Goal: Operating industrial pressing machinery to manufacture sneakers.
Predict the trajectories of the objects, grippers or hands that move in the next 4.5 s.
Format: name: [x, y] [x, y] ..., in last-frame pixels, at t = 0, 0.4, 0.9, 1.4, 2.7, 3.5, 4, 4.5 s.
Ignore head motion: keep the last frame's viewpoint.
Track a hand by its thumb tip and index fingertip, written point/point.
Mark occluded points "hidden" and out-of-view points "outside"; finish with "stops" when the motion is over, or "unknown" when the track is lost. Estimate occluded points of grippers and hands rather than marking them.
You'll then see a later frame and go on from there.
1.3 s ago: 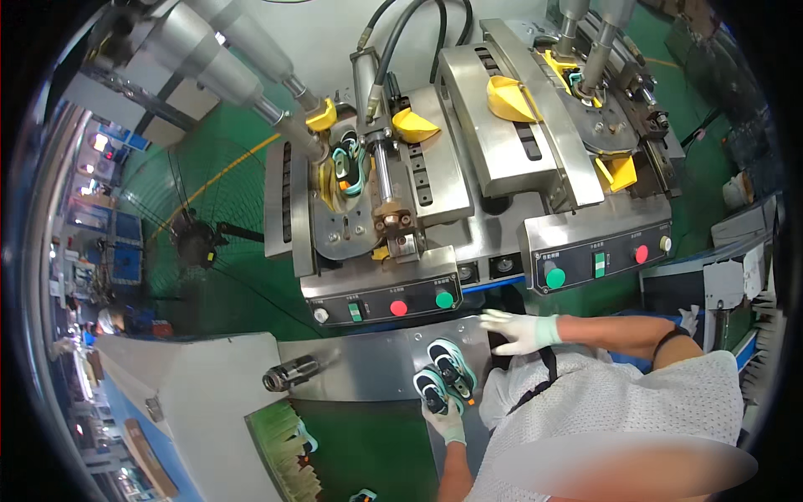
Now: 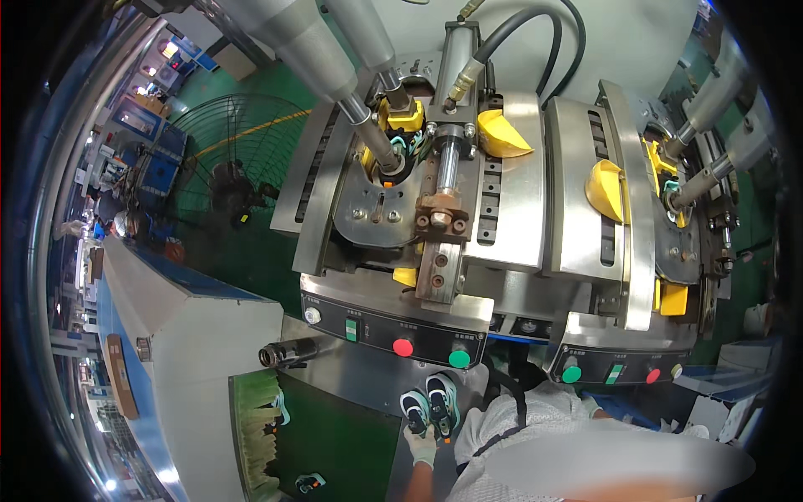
mint, white and black sneaker: [310, 482] [310, 482] [310, 482] [307, 479] [665, 433] [729, 328] [630, 181] [650, 230]
mint, white and black sneaker: [673, 201] [673, 201] [673, 201] [673, 201] [673, 201] [638, 250] [412, 493] [414, 466]
left hand: [432, 426]/[412, 421] [432, 426]/[413, 420] [443, 407]/[420, 403] [321, 481]/[310, 487] [666, 342]/[675, 306] [632, 261]/[619, 235] [405, 499]/[379, 492] [423, 472]/[400, 473]
right hand: [575, 398]/[575, 396] [571, 384]/[572, 388] [536, 378]/[536, 366] [549, 416]/[554, 405] [628, 445]/[639, 405] [706, 345]/[708, 318] [619, 179]/[624, 182] [584, 318]/[594, 285]

